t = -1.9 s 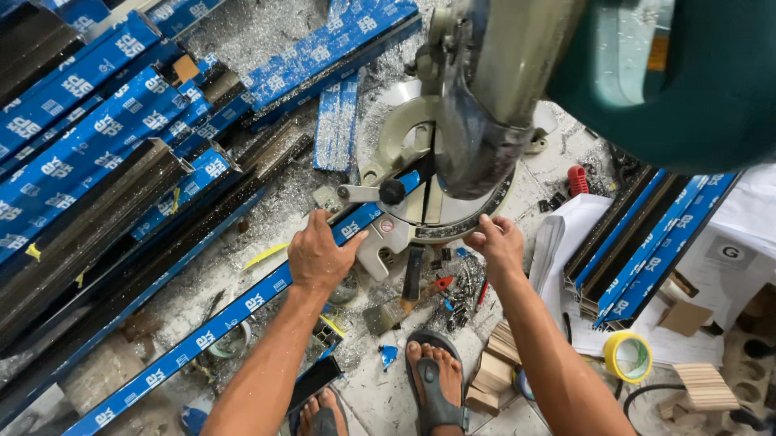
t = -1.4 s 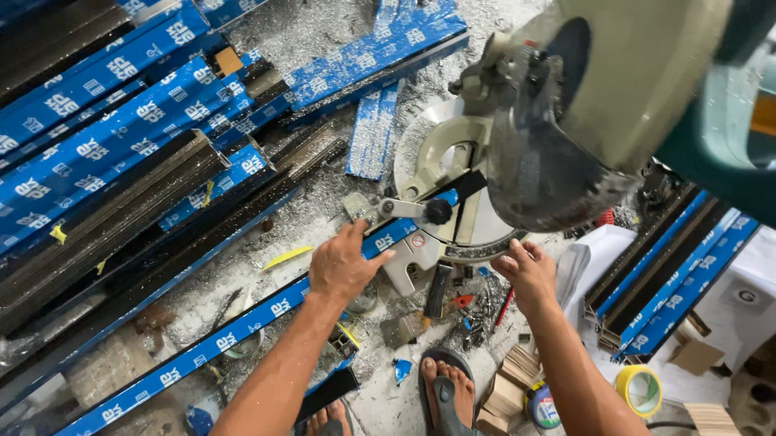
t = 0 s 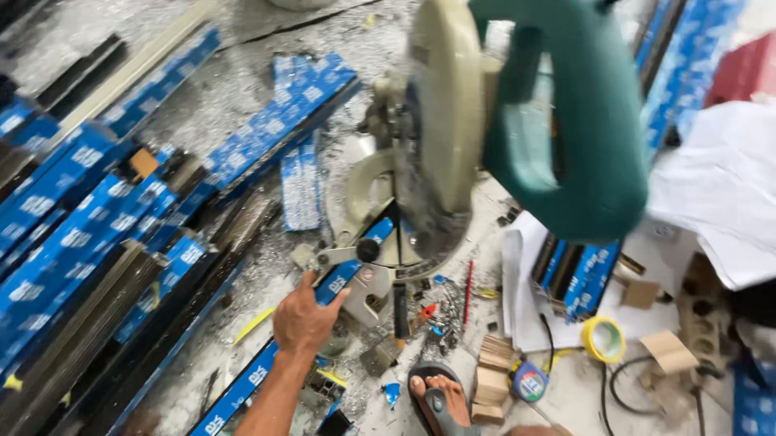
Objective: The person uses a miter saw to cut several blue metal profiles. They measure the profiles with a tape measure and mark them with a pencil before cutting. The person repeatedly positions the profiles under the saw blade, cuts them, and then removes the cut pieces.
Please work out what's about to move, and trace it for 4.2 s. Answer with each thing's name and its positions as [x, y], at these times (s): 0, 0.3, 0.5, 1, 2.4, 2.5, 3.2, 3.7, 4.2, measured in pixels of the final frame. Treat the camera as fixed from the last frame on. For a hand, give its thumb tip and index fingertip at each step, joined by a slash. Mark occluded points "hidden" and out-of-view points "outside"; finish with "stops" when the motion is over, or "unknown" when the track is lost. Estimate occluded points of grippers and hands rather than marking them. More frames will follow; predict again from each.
long blue and black metal profile: [269, 360] [267, 359] [266, 370] [236, 401] [267, 357] [264, 362] [266, 366] [252, 380] [252, 382]
miter saw with green handle: [455, 139] [455, 139] [455, 139] [455, 139] [455, 139] [455, 139] [455, 139] [438, 148] [430, 198]
right hand: [414, 381]/[423, 393] [407, 382]/[418, 382] [410, 381]/[420, 377] [502, 388]/[471, 341] [354, 258]/[367, 251] [365, 255]/[365, 246] [354, 274]/[358, 247] [524, 152]/[564, 94] [495, 292]/[558, 211]

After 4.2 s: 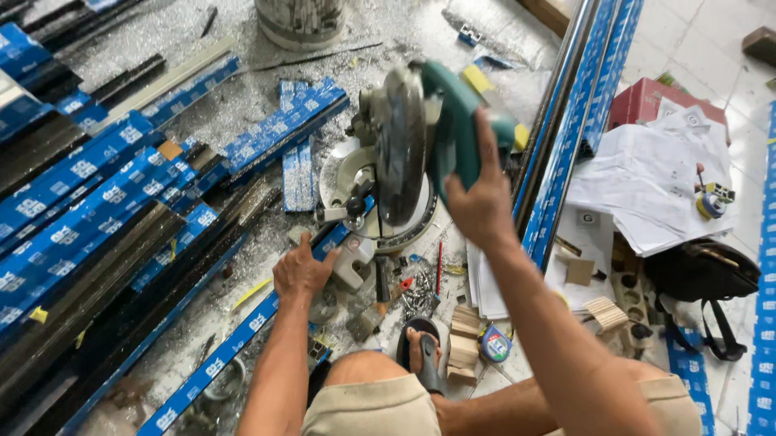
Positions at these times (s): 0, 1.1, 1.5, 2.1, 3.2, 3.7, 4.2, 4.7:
miter saw with green handle: [406, 151] [407, 166] [412, 163] [412, 166] [407, 170] [406, 168] [411, 161] [411, 122]
right hand: [450, 177]/[478, 104] [435, 219]/[468, 168] [438, 219]/[468, 170] [433, 225]/[462, 181] [426, 242]/[451, 210] [422, 246]/[445, 218] [437, 208]/[463, 158] [479, 75]/[503, 23]

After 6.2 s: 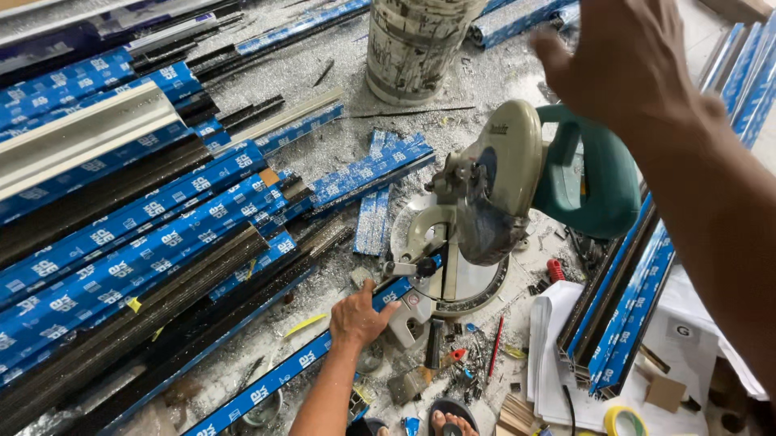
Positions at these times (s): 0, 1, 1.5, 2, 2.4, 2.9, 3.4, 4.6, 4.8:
long blue and black metal profile: [309, 355] [253, 398] [249, 400] [249, 401] [263, 392] [298, 365] [321, 347] [309, 354] [306, 354]
miter saw with green handle: [509, 182] [491, 223] [485, 233] [478, 234] [486, 231] [498, 185] stops
left hand: [397, 301]/[370, 283] [392, 302]/[373, 290] [395, 299]/[374, 293] [395, 309]/[375, 292] [397, 304]/[376, 288] [397, 301]/[369, 281] [398, 303]/[366, 279] [331, 360]/[298, 342] [333, 357]/[301, 341]

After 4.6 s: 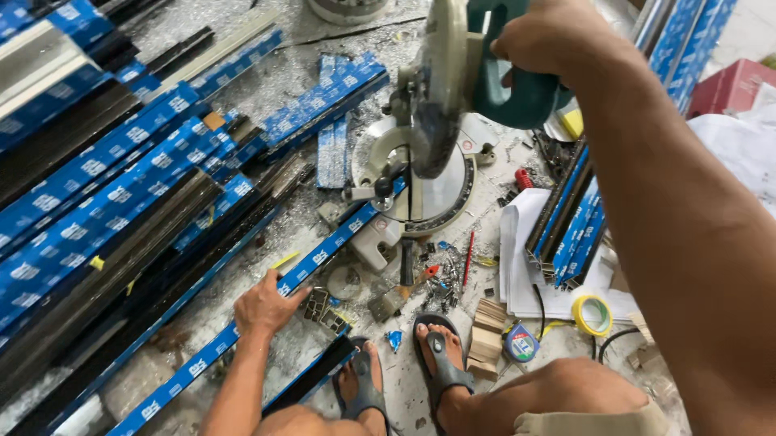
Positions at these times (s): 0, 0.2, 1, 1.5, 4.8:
long blue and black metal profile: [287, 286] [284, 286] [280, 289] [296, 277] [379, 219]
miter saw with green handle: [446, 94] [448, 92] [456, 81] stops
right hand: [501, 49]/[511, 48] [516, 55]/[525, 39] [374, 200]/[387, 184] [377, 208]/[385, 221] [455, 138]/[483, 115]

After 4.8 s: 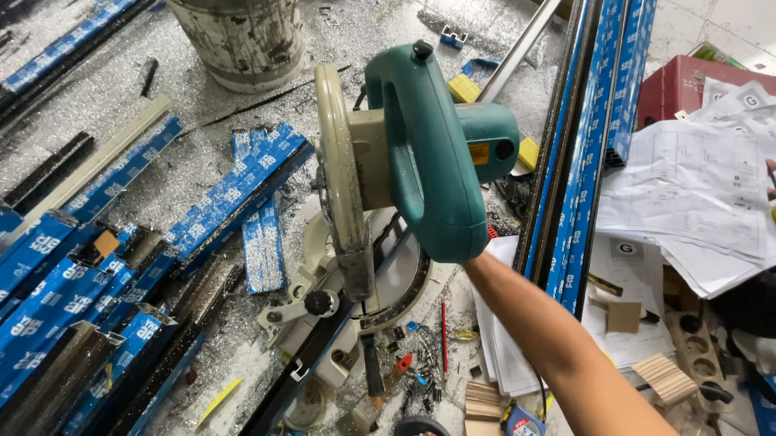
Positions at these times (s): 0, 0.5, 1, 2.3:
long blue and black metal profile: [330, 325] [321, 341] [299, 378] [311, 353]
right hand: [398, 212]/[425, 180] [457, 170]/[464, 159] [405, 224]/[437, 191] [408, 201]/[415, 210]

